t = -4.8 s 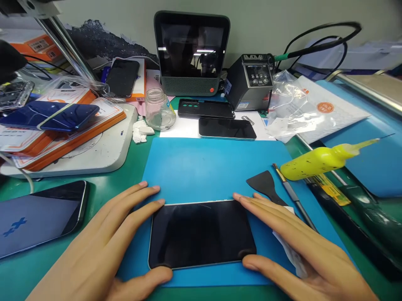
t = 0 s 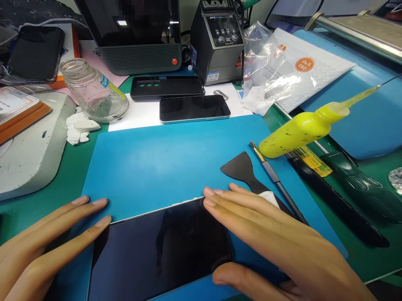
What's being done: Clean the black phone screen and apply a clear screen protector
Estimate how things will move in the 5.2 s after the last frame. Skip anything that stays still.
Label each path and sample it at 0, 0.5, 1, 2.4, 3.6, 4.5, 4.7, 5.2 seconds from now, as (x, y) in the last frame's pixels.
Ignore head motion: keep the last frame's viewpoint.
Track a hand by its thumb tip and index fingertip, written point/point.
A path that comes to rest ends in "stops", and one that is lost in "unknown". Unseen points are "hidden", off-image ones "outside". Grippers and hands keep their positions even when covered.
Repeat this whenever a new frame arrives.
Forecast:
black smartphone with silver edge: (160, 251) (163, 249) (156, 261) outside outside outside outside (141, 296)
clear screen protector: (160, 250) (163, 247) (156, 259) hidden hidden hidden hidden hidden
right hand: (219, 247)/(200, 203) (219, 254)/(209, 203) (209, 274)/(206, 191) outside outside outside outside outside

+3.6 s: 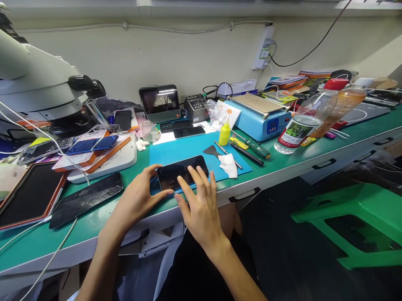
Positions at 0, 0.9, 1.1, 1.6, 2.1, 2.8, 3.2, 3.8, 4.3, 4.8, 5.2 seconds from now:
left hand: (169, 187)/(160, 166) (167, 187)/(161, 165) (164, 189)/(161, 165) (159, 192)/(161, 166) (163, 190)/(160, 165) (163, 190)/(161, 165) (162, 190)/(160, 166) (163, 190)/(161, 166) (162, 190)/(160, 167) (164, 187)/(171, 170) unknown
right hand: (177, 194)/(177, 177) (171, 197)/(173, 178) (166, 202)/(166, 184) (163, 205)/(160, 189) (201, 183)/(203, 166) (187, 178)/(196, 156) (166, 186)/(176, 162) (176, 179)/(178, 162) (167, 192)/(169, 171) (179, 185)/(183, 165) (173, 192)/(171, 174)

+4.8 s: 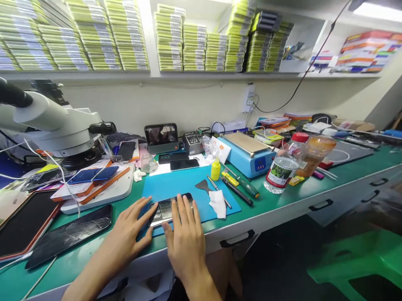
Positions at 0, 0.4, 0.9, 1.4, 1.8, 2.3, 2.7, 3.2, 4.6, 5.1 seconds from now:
black smartphone with silver edge: (171, 209) (171, 209) (165, 211) (169, 206) (168, 204) (167, 207) (168, 206) (167, 207) (162, 209) (163, 209)
black plastic scraper: (203, 186) (203, 186) (203, 186) (203, 186) (203, 186) (203, 186) (202, 183) (195, 176) (172, 201) (169, 203)
right hand: (163, 223)/(170, 201) (156, 231)/(157, 210) (151, 231)/(151, 214) (151, 227)/(150, 211) (151, 227)/(147, 211) (203, 186)/(205, 182) (205, 184)/(207, 186) (194, 181)/(190, 174) (182, 201)/(173, 195) (179, 203)/(172, 198)

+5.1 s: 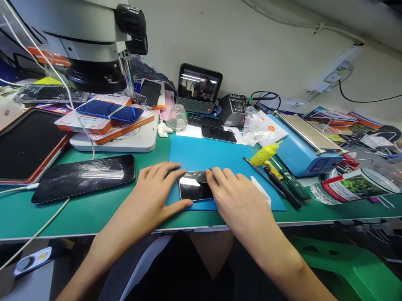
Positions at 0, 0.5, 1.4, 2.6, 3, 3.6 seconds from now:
black plastic scraper: (203, 178) (206, 177) (201, 183) (237, 154) (233, 164) (233, 168)
left hand: (188, 198)/(186, 172) (189, 197)/(186, 172) (188, 197)/(183, 172) (188, 198)/(183, 170) (187, 198)/(180, 168) (190, 196)/(176, 167)
right hand: (223, 186)/(209, 174) (225, 187)/(213, 172) (204, 178)/(212, 196) (239, 154)/(237, 167) (240, 165)/(237, 159) (243, 168)/(237, 164)

